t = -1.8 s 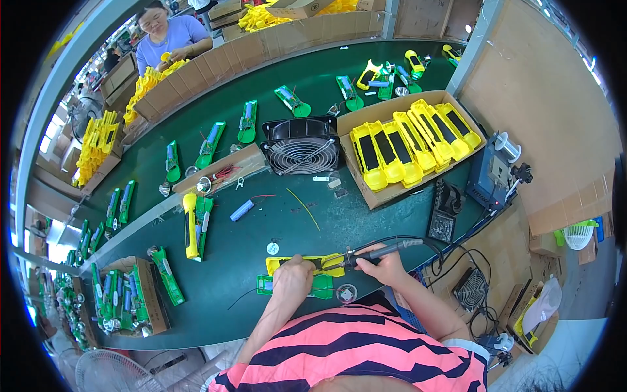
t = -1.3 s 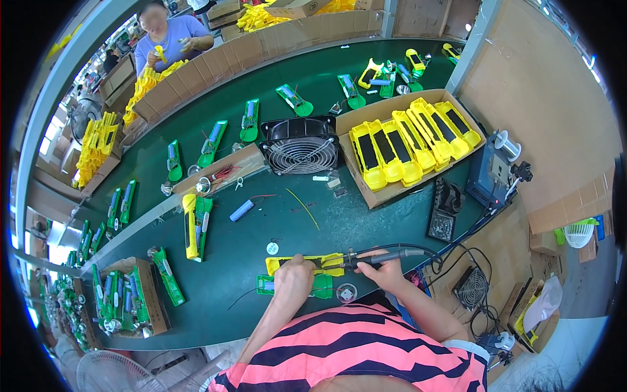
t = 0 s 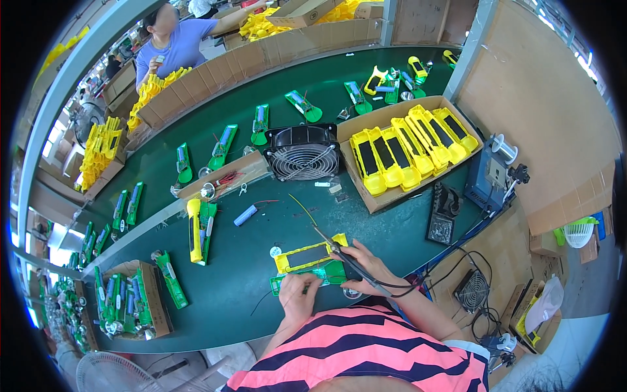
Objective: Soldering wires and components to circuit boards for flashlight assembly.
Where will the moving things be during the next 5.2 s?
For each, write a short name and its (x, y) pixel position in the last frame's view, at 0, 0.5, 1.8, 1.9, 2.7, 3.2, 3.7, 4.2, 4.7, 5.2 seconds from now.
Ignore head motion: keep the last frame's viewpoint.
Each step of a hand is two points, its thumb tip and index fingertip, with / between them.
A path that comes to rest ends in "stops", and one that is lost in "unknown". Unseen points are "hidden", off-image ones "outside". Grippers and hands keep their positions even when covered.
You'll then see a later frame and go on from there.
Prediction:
soldering iron: (357, 268) (384, 283) (386, 278) (387, 279) (387, 274) (382, 273) (382, 269) (385, 268) (386, 270) (380, 290)
left hand: (317, 282)/(313, 279) (314, 285)/(311, 283) (313, 281)/(309, 280) (308, 290)/(298, 294) (311, 289)/(315, 283) (312, 289)/(315, 285) (312, 287)/(316, 284) (312, 286)/(315, 282) (310, 284)/(312, 281) (309, 277)/(308, 276)
right hand: (343, 288)/(339, 254) (367, 284)/(366, 278) (371, 279)/(373, 270) (369, 280)/(371, 272) (371, 277)/(372, 270) (364, 278)/(364, 268) (364, 275)/(364, 266) (373, 272)/(373, 265) (372, 272)/(373, 264) (361, 290)/(362, 284)

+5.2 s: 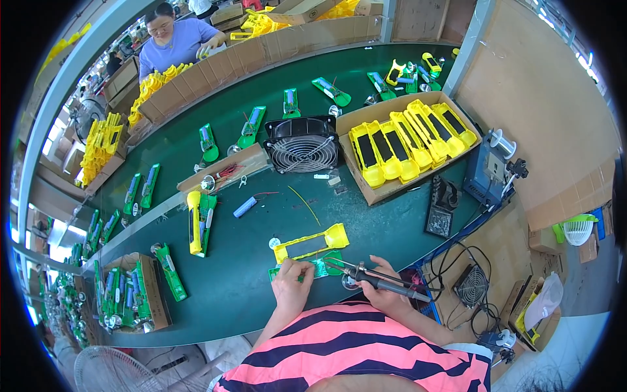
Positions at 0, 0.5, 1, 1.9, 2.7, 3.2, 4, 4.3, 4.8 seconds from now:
soldering iron: (379, 282) (377, 282) (377, 280) (369, 274) (353, 264) (401, 258) (375, 257) (375, 258) (390, 257)
right hand: (361, 282)/(361, 276) (355, 283)/(356, 276) (354, 282)/(357, 277) (352, 275)/(352, 267) (334, 253)/(334, 251) (381, 261)/(386, 251) (359, 264)/(359, 259) (359, 265)/(360, 261) (376, 259)/(376, 256)

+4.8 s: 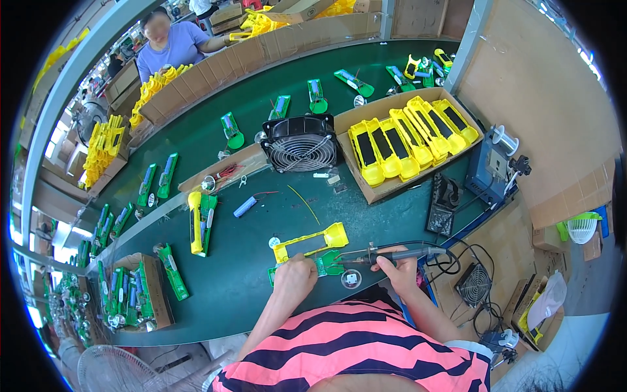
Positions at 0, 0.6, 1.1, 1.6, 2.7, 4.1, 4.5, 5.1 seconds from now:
soldering iron: (390, 256) (423, 256) (445, 243) (463, 226) (486, 237) (492, 231) (473, 183) (451, 144)
yellow flashlight shell with solar panel: (310, 244) (306, 239) (304, 251) (336, 55) (347, 59) stops
green flashlight shell with battery and circuit board: (308, 268) (305, 261) (312, 259) (346, 64) (355, 62) stops
yellow and green flashlight assembly: (411, 67) (411, 67) (411, 67) (411, 67) (421, 68) (445, 67) stops
green flashlight shell with battery and circuit board: (354, 82) (354, 82) (354, 82) (354, 82) (354, 82) (354, 82) (381, 72) (329, 256)
left hand: (311, 270)/(309, 271) (273, 245)/(271, 230) (297, 278)/(279, 268) (338, 74)/(315, 67) (424, 87)/(421, 78) (407, 75)/(406, 76) (375, 80)/(383, 76) (327, 277)/(345, 239)
right hand: (376, 259)/(376, 255) (409, 255)/(412, 249) (434, 241)/(437, 235) (453, 224)/(455, 219) (476, 235)/(472, 230) (478, 231)/(484, 224) (457, 179)/(465, 165) (440, 149)/(443, 127)

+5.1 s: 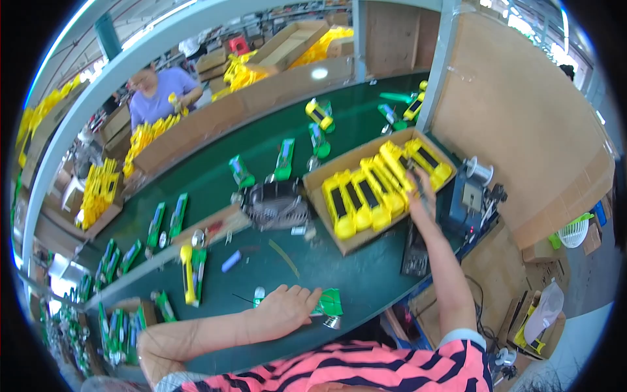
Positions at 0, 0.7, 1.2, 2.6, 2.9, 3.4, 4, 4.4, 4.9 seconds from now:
soldering iron: (419, 186) (355, 300) (341, 316) (346, 297) (352, 310) (351, 304) (349, 304) (331, 306) (353, 284)
green flashlight shell with battery and circuit board: (304, 304) (282, 333) stops
yellow flashlight shell with solar panel: (397, 169) (325, 283) (307, 307) (309, 310) (308, 310) (310, 310) (309, 309) (290, 311) (291, 310)
left hand: (305, 320)/(318, 288) (315, 320)/(317, 316) (281, 310)/(281, 309) (284, 315)/(285, 316) (283, 314)/(284, 314) (282, 314)/(284, 313) (307, 328)/(312, 318) (300, 314)/(301, 312) (298, 313)/(299, 311)
right hand: (409, 192)/(410, 170) (352, 301)/(345, 287) (333, 317)/(329, 307) (334, 302)/(332, 297) (341, 316)/(341, 300) (340, 315)/(340, 294) (338, 314)/(338, 293) (325, 315)/(321, 295) (337, 295)/(336, 290)

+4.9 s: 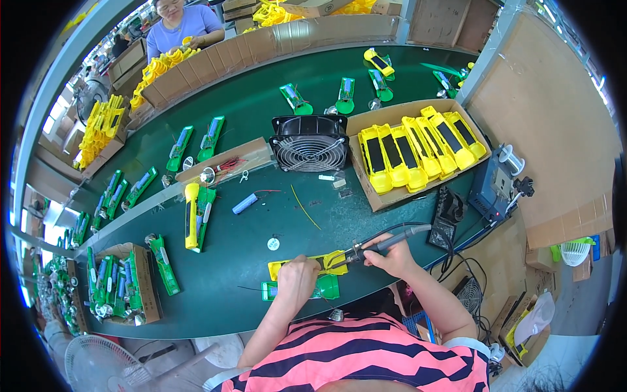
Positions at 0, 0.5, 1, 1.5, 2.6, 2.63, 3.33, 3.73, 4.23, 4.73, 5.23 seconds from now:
soldering iron: (382, 245) (373, 245) (382, 266) (347, 277) (385, 285) (385, 286) (380, 284) (383, 283) (388, 276) (386, 273) (382, 270)
green flashlight shell with battery and circuit board: (300, 289) (300, 289) (300, 289) (303, 290) (305, 278) stops
yellow flashlight shell with solar panel: (308, 266) (306, 266) (308, 265) (305, 263) (308, 252) stops
left hand: (315, 269)/(315, 268) (314, 269)/(314, 268) (314, 266)/(313, 267) (313, 265)/(313, 265) (310, 283)/(307, 281) (310, 283)/(307, 281) (309, 283)/(306, 282) (309, 281)/(307, 280) (274, 288)/(266, 290) (310, 289)/(314, 283) (309, 291)/(313, 283)
right hand: (363, 254)/(362, 249) (354, 257)/(354, 251) (360, 272)/(361, 261) (331, 298)/(337, 260) (364, 288)/(365, 280) (364, 287)/(366, 278) (362, 283)/(363, 277) (364, 282)/(366, 275) (368, 278)/(368, 271) (367, 276)/(369, 267) (361, 276)/(363, 269)

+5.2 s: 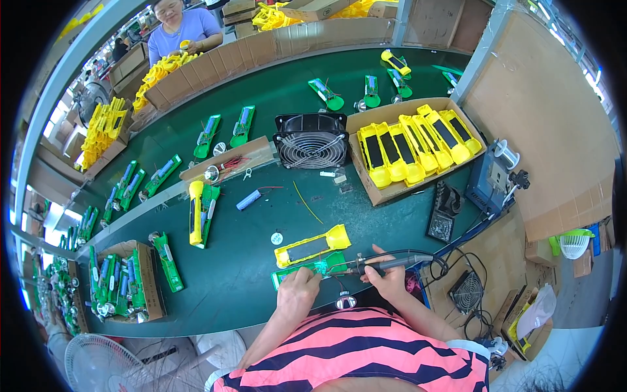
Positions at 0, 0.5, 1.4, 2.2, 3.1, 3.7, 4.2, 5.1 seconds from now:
soldering iron: (384, 264) (386, 262) (418, 253) (409, 253) (431, 245) (440, 160) (365, 278) (362, 253)
green flashlight shell with battery and circuit board: (309, 270) (308, 271) (310, 272) (351, 78) (377, 73) stops
yellow flashlight shell with solar panel: (312, 247) (312, 247) (305, 250) (347, 73) (368, 69) stops
green flashlight shell with battery and circuit board: (371, 91) (371, 91) (371, 91) (371, 91) (375, 181) (301, 281) (305, 287) (305, 287)
yellow flashlight shell with solar panel: (432, 141) (432, 141) (432, 141) (432, 141) (432, 141) (413, 134) (327, 264) (321, 266)
left hand: (313, 286)/(317, 277) (313, 285)/(318, 278) (284, 271)/(278, 261) (355, 83)/(337, 70) (363, 207)/(366, 180) (329, 268)/(324, 249) (297, 265)/(298, 263) (295, 270)/(298, 270)
right hand: (364, 270)/(365, 262) (371, 266)/(370, 258) (411, 247)/(415, 240) (402, 254)/(409, 244) (427, 228)/(434, 221) (431, 153)/(434, 135) (361, 277)/(357, 266) (345, 257)/(344, 256)

